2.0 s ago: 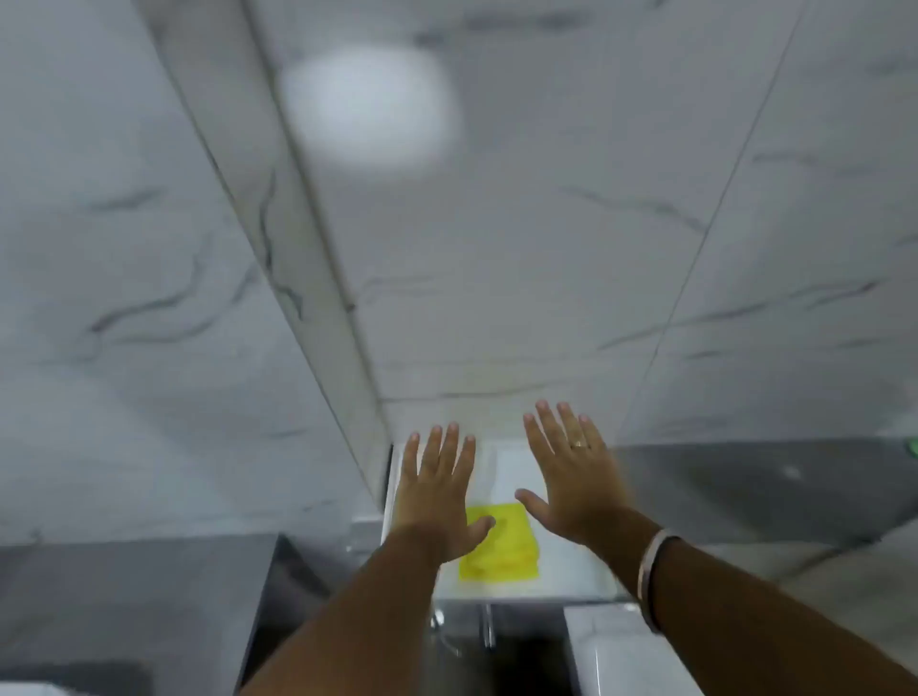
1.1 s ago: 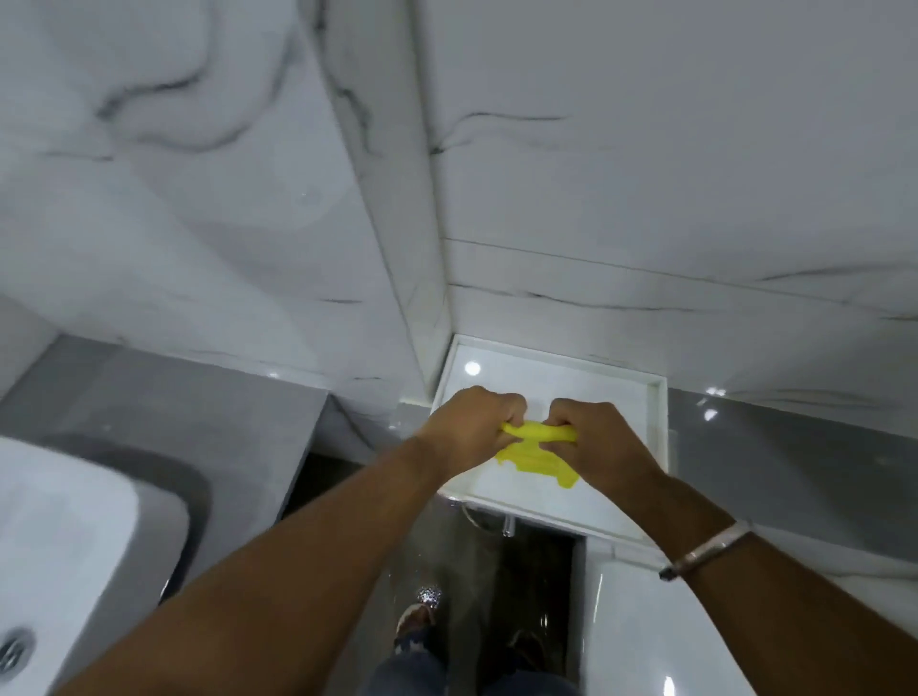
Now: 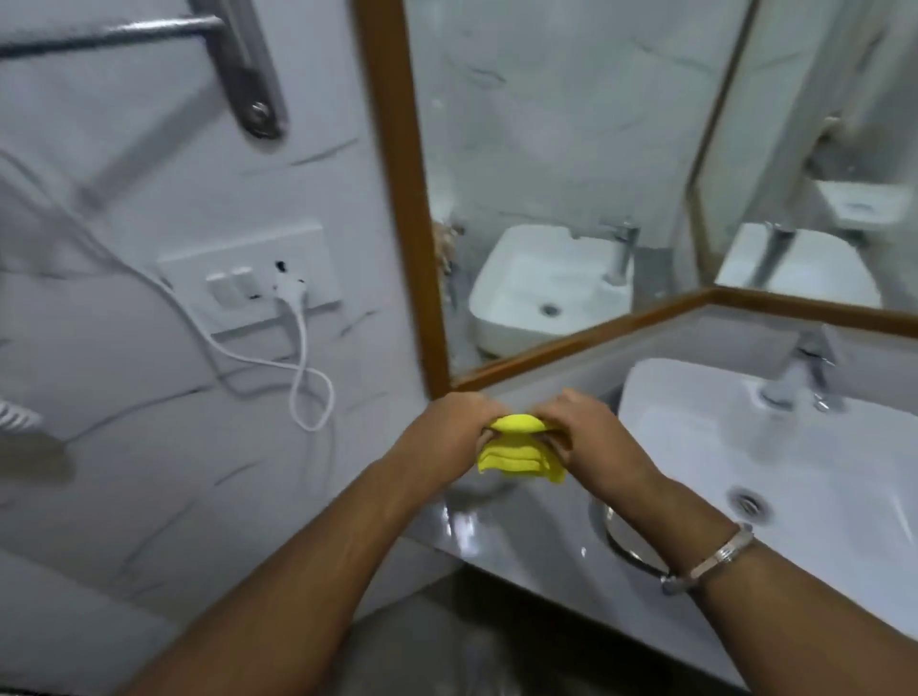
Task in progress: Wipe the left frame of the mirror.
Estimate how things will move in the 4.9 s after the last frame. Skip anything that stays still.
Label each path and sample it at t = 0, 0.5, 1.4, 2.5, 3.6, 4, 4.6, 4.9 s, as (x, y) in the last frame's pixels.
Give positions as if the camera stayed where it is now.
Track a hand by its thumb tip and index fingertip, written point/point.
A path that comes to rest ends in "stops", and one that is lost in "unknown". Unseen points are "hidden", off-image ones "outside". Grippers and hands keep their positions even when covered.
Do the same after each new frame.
yellow cloth: (519, 448) (472, 378) (462, 332) (471, 341) (455, 283) (451, 279) (465, 297) (460, 199)
left hand: (505, 432)/(501, 435) (455, 391)/(450, 379) (416, 158)/(371, 72) (417, 158)/(380, 67) (399, 146)/(379, 67) stops
right hand: (538, 440)/(523, 432) (484, 375)/(481, 354) (417, 349)/(454, 319) (439, 398)/(445, 348) (444, 223)/(441, 216) (448, 228)/(478, 229) (441, 321)/(454, 286) (432, 241)/(451, 184)

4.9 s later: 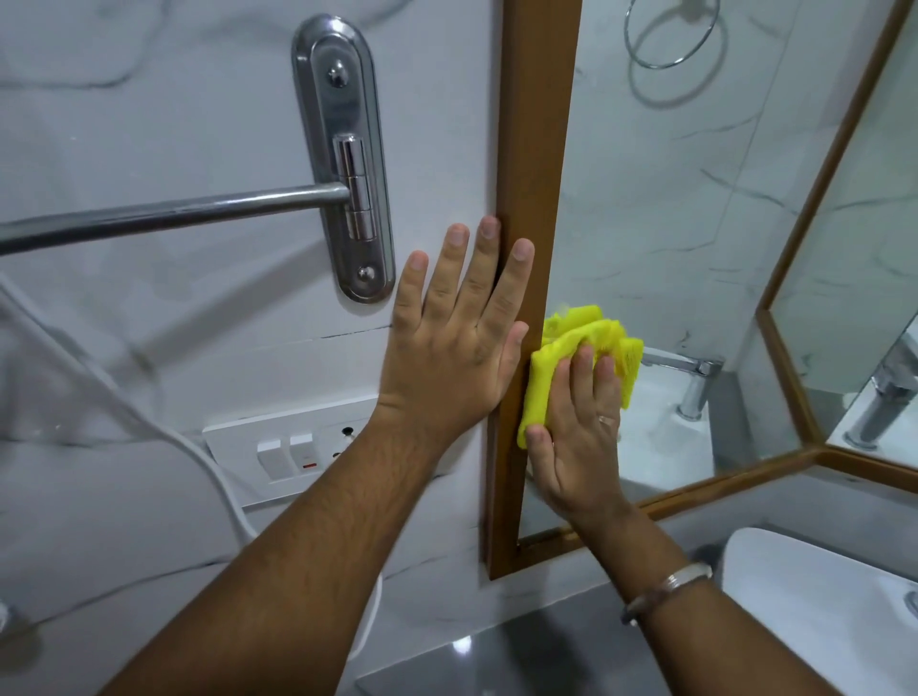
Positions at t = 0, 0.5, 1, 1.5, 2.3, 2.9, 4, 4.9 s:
yellow cloth: (577, 370) (591, 320) (613, 232) (638, 110) outside outside outside outside
left hand: (517, 314)/(513, 236) (516, 315)/(513, 237) (507, 285)/(511, 199) outside outside outside unknown
right hand: (534, 413)/(567, 352) (538, 354)/(573, 282) (575, 284)/(576, 211) (571, 167)/(588, 71) outside outside outside outside

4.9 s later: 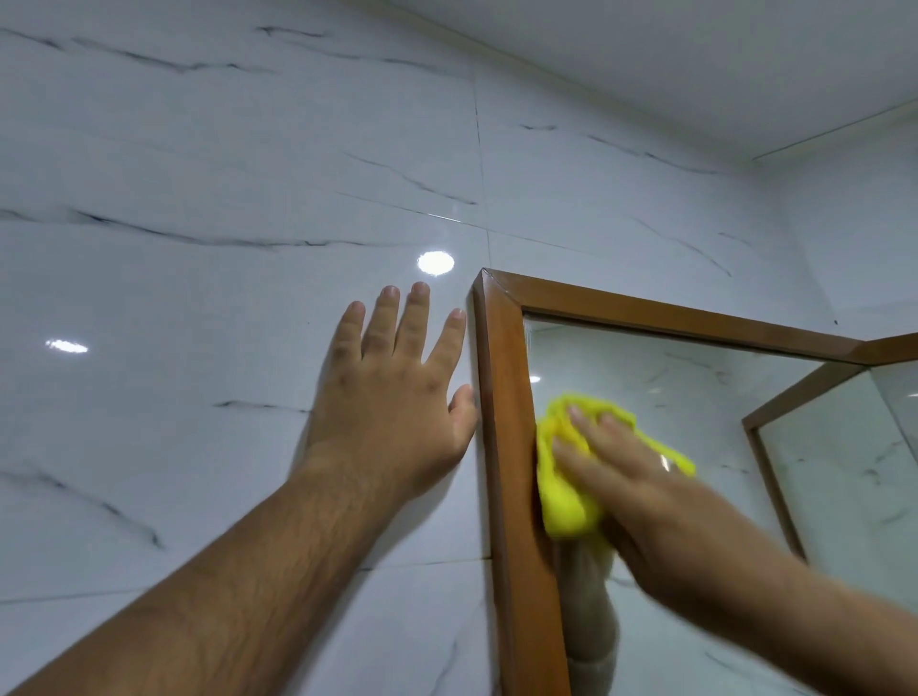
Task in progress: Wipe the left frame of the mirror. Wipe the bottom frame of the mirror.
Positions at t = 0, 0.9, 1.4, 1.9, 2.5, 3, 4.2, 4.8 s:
yellow cloth: (595, 466) (590, 506) (571, 421) outside outside outside hidden outside
left hand: (469, 384)/(452, 301) (470, 386)/(452, 301) (464, 384)/(445, 306) outside/(459, 572) outside outside outside outside
right hand: (590, 496)/(554, 415) (577, 563)/(543, 455) (585, 460)/(530, 366) outside unknown

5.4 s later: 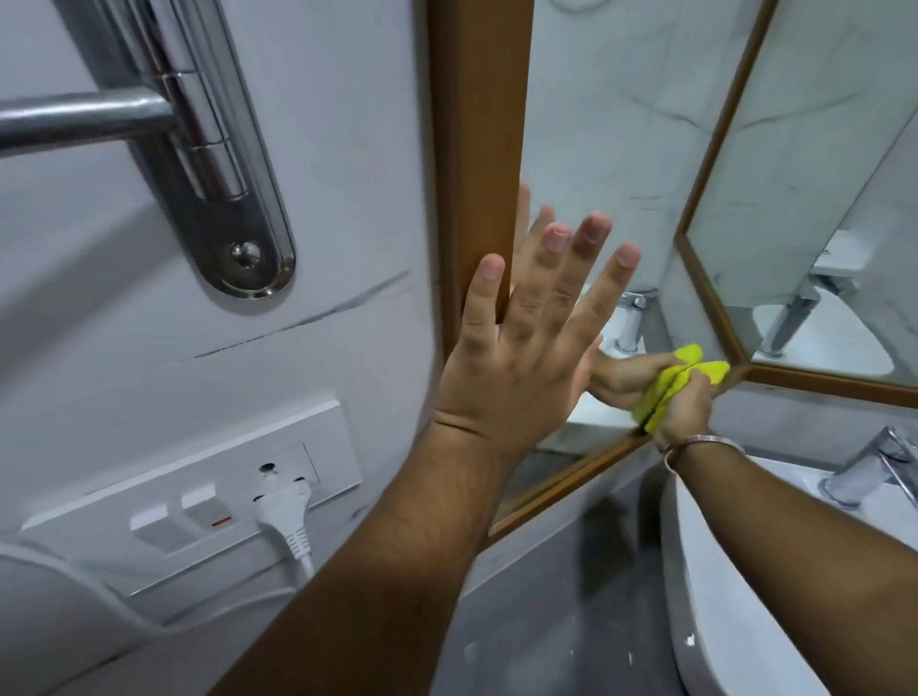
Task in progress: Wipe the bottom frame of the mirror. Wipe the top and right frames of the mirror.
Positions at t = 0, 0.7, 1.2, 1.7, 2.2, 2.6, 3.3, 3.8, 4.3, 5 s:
yellow cloth: (686, 390) (705, 380) (723, 372) (690, 389) (674, 404) (747, 356) (745, 359) (688, 386) (750, 348) (904, 98)
left hand: (596, 324)/(619, 247) (596, 328)/(612, 244) (593, 325)/(610, 239) (586, 324)/(605, 239) (585, 320)/(603, 231) (641, 298)/(677, 187) (644, 300)/(660, 174) (644, 301)/(661, 170) (645, 298)/(651, 172) unknown
right hand: (688, 370)/(671, 371) (704, 361)/(711, 356) (747, 352)/(713, 361) (693, 377)/(675, 390) (668, 382)/(664, 391) (781, 327)/(741, 334) (764, 336)/(736, 347) (685, 354)/(674, 370) (751, 320)/(731, 326) (914, 65)/(892, 81)

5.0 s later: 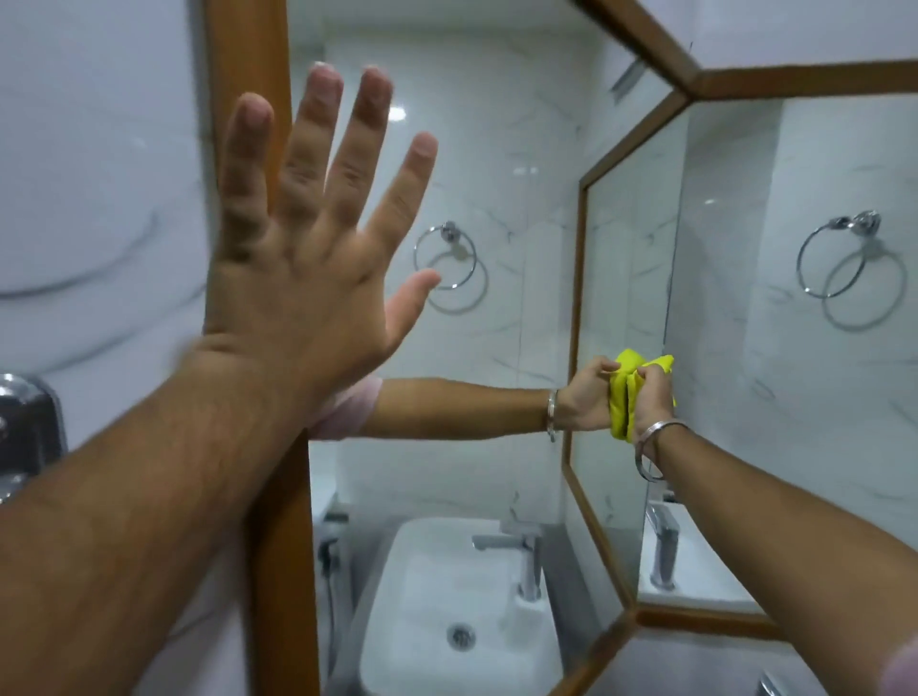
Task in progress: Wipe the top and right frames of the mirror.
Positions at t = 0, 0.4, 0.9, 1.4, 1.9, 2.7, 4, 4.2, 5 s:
yellow cloth: (645, 393) (649, 355) (661, 183) (668, 124) (566, 42) (369, 461) (384, 475) (358, 319) outside
left hand: (442, 273)/(440, 118) (453, 256)/(433, 81) (438, 257)/(408, 100) (420, 253)/(395, 110) (290, 155)/outside (287, 303)/(240, 173) (275, 676)/(242, 606) (282, 677)/(242, 607) outside/(250, 643)
right hand: (641, 376)/(636, 382) (643, 330)/(645, 330) (667, 138)/(645, 168) (670, 82)/(668, 86) (527, 31)/outside (305, 566)/(305, 436) (343, 555)/(349, 433) (339, 369)/(344, 265) outside

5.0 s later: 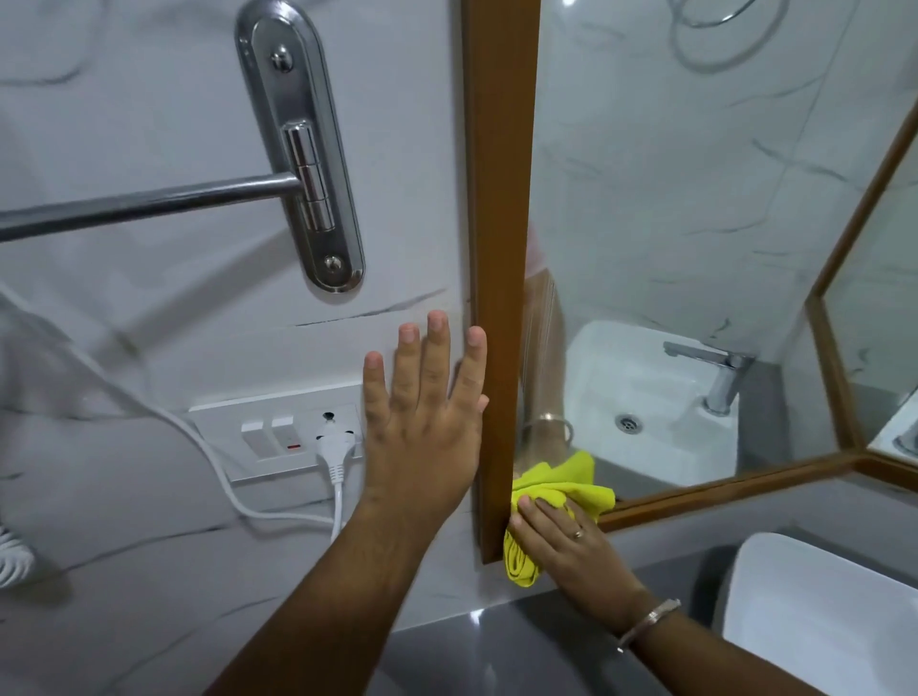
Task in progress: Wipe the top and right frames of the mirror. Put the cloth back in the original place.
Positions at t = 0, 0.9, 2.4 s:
yellow cloth: (548, 517) (631, 623) hidden
left hand: (482, 388)/(468, 325) (587, 597)/(594, 588) unknown
right hand: (547, 535)/(514, 506) (634, 612)/(646, 594) unknown

